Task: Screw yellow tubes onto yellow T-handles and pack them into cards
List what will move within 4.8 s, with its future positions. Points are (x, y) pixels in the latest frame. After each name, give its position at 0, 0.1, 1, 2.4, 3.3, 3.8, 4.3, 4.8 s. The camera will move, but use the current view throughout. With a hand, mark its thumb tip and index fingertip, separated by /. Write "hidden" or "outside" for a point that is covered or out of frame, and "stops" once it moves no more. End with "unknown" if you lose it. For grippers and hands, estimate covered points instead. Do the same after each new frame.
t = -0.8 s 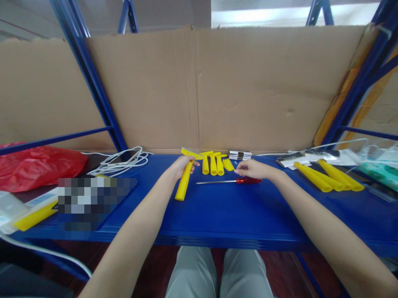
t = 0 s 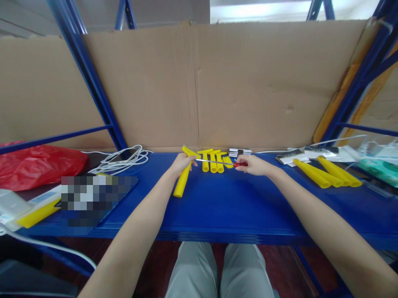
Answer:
left hand: (196, 158)/(199, 158) (196, 158)/(200, 159) (197, 159)/(198, 163) stops

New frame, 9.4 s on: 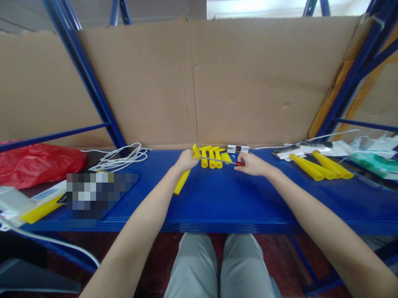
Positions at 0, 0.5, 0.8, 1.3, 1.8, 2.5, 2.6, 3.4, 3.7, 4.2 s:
yellow T-handle scraper: (186, 172) (186, 172) (186, 172) (186, 172) (186, 173) (187, 173) (187, 173) (187, 173) (192, 174) (202, 178)
red-handled screwdriver: (235, 163) (236, 165) (236, 165) (235, 165) (237, 164) (237, 172) stops
left hand: (196, 159)/(197, 159) (196, 159)/(198, 158) (197, 159)/(198, 159) (196, 159)/(198, 159) (197, 160)/(199, 159) (197, 159)/(199, 159) (197, 159)/(199, 159) (198, 159)/(200, 159) (204, 161)/(206, 161) (217, 166)/(215, 169)
right hand: (236, 167)/(238, 166) (235, 168)/(239, 169) (235, 167)/(239, 169) (234, 167)/(239, 170) (236, 169)/(241, 167) (238, 174)/(240, 174) (237, 174)/(238, 173) (235, 175)/(234, 169) (233, 170)/(231, 166) (224, 164)/(223, 164)

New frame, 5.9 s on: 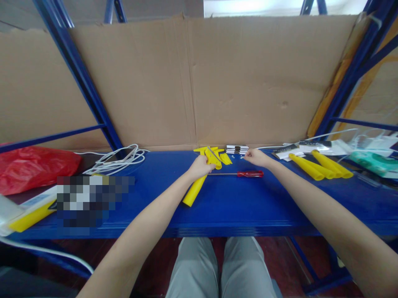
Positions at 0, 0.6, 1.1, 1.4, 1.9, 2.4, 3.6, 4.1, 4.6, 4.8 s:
yellow T-handle scraper: (200, 180) (202, 180) (226, 169) (231, 167) (219, 159) (179, 168) (190, 172) (190, 173) (190, 172) (194, 169)
left hand: (214, 167)/(213, 168) (217, 164)/(215, 167) (236, 157)/(237, 157) (237, 157)/(238, 156) (228, 146)/(229, 146) (192, 152)/(194, 153) (203, 166)/(212, 158) (204, 166)/(212, 156) stops
right hand: (244, 157)/(245, 161) (245, 159)/(244, 161) (246, 158)/(246, 159) (249, 158)/(248, 159) (245, 162)/(235, 163) (240, 163)/(228, 161) (223, 165)/(221, 168) (218, 166)/(214, 167) (221, 162)/(219, 166) (226, 159)/(224, 162)

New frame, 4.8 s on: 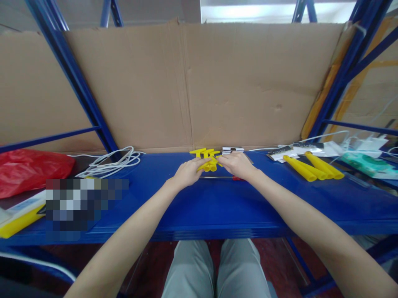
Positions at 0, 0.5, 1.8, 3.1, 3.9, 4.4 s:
yellow T-handle scraper: (190, 171) (193, 164) (182, 168) (187, 173) (184, 174) (184, 174)
red-handled screwdriver: (233, 178) (233, 178) (231, 166) (234, 158) (231, 158) (230, 161)
left hand: (202, 170)/(210, 159) (196, 164)/(208, 150) (189, 160)/(184, 148) (198, 165)/(195, 151) (194, 164)/(191, 150) (193, 165)/(191, 151)
right hand: (221, 161)/(220, 164) (221, 157)/(219, 155) (232, 168)/(234, 168) (233, 161)/(236, 162) (232, 161)/(234, 158) (230, 164)/(233, 163)

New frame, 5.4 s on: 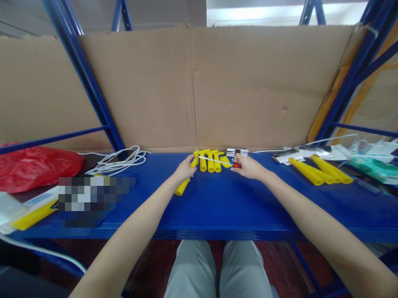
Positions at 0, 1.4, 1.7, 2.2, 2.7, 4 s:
right hand: (232, 170)/(234, 164) (238, 171)/(238, 172) (237, 170)/(240, 169) (234, 173)/(239, 170) (229, 170)/(236, 172) (229, 170)/(236, 176)

